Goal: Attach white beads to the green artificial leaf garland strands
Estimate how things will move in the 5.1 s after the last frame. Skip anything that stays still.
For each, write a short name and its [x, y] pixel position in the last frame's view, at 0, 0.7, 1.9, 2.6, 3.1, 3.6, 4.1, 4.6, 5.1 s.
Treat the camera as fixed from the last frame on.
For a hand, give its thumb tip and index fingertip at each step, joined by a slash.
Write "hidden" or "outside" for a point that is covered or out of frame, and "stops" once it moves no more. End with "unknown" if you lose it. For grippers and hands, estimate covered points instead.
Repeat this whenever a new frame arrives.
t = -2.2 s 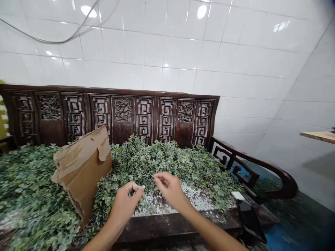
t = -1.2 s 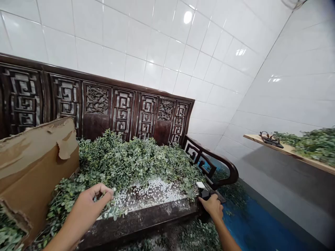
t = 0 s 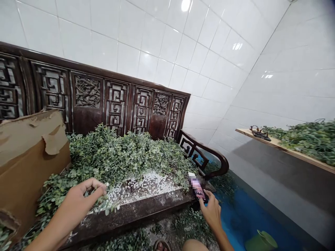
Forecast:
small green leaf sprig: [107, 204] [105, 230] [108, 225] stops
green artificial leaf sprig: hidden hidden hidden [92, 179] [91, 178] [94, 182] [99, 183] [106, 198] [107, 204]
left hand: [106, 182]/[101, 195] [111, 209]/[111, 210] [92, 190]/[92, 187] [91, 174]/[90, 175] [88, 178]/[92, 172] [94, 178]/[96, 178] [104, 175]/[104, 173] [118, 178]/[117, 180] [117, 187]/[118, 189]
right hand: [201, 197]/[205, 191] [175, 180]/[175, 171] [140, 193]/[135, 191] [141, 190]/[137, 192] [136, 194]/[137, 189] [133, 193]/[133, 187] [125, 186]/[124, 184] [121, 176]/[120, 175] [117, 184]/[120, 183]

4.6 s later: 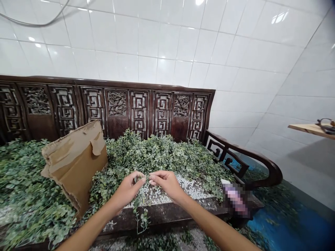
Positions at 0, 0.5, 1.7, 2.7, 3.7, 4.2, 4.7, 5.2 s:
green artificial leaf sprig: [138, 195] [140, 201] [142, 201] [143, 200] [132, 180] [134, 183] stops
left hand: [147, 178]/[146, 180] [147, 187]/[148, 188] [145, 184]/[142, 198] [147, 183]/[146, 194] [143, 179]/[140, 182] [145, 181]/[143, 184] [145, 182]/[144, 186] [145, 182]/[143, 182]
right hand: [150, 177]/[149, 176] [147, 184]/[149, 183] [145, 177]/[148, 186] [146, 177]/[148, 188] [151, 177]/[154, 181] [147, 182]/[146, 180] [147, 179]/[147, 181] [146, 180]/[146, 183]

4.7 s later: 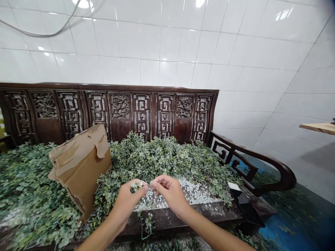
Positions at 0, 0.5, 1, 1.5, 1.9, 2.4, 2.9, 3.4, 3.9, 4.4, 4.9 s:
left hand: [149, 185]/[148, 189] [149, 185]/[147, 185] [148, 186]/[143, 193] [147, 187]/[140, 195] [146, 188]/[139, 194] [147, 188]/[140, 194] [147, 187]/[140, 194] [147, 187]/[143, 195] [144, 188]/[139, 194] [145, 190]/[142, 196] [142, 177]/[136, 183]
right hand: [151, 182]/[151, 185] [150, 183]/[150, 186] [150, 184]/[150, 188] [150, 187]/[150, 189] [150, 187]/[150, 189] [150, 187]/[150, 189] [150, 187]/[150, 189] [148, 191]/[148, 194] [146, 189]/[146, 193] [145, 191]/[145, 196] [160, 205]/[158, 206]

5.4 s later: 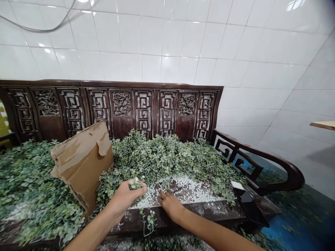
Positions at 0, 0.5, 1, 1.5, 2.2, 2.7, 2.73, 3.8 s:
small white bead: hidden hidden [160, 185] [154, 182] [152, 183] hidden hidden [151, 181]
left hand: [149, 186]/[145, 187] [149, 185]/[144, 188] [149, 179]/[147, 185] [149, 181]/[149, 181] [150, 182]/[150, 185] stops
right hand: [164, 204]/[160, 205] [165, 199]/[161, 199] [163, 188]/[160, 190] [153, 183]/[152, 182] [151, 184]/[151, 185] [151, 189]/[147, 189] [150, 189]/[146, 189] [152, 180]/[150, 181]

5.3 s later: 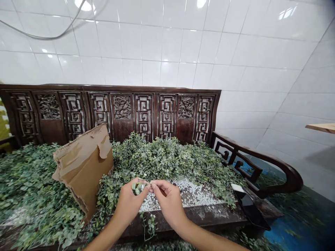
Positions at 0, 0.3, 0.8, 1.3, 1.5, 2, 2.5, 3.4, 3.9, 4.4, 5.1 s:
bushy green leaf sprig: hidden hidden hidden hidden hidden hidden [131, 190] [157, 219] [154, 218] [152, 221] [155, 217]
right hand: [152, 184]/[149, 185] [152, 184]/[149, 185] [151, 183]/[147, 184] [160, 182]/[158, 184] [159, 185]/[158, 188] [164, 195]/[164, 199] [162, 193]/[163, 197] [154, 184]/[154, 189] [154, 185]/[157, 192] [158, 180]/[160, 188] [156, 181]/[155, 180]

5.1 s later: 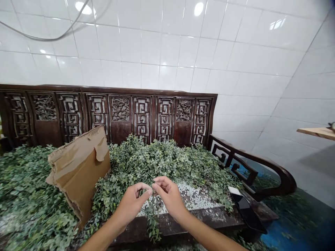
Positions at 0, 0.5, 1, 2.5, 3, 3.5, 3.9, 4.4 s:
left hand: [153, 188]/[153, 195] [151, 189]/[152, 193] [149, 187]/[147, 196] [149, 181]/[149, 190] [147, 210]/[141, 191] [143, 203]/[142, 189] [145, 202]/[144, 190] [145, 201]/[144, 189]
right hand: [153, 184]/[153, 183] [154, 182]/[153, 183] [150, 188]/[148, 187] [153, 182]/[151, 183] [165, 210]/[162, 210] [169, 206]/[166, 208] [172, 206]/[167, 207] [166, 206]/[161, 204]

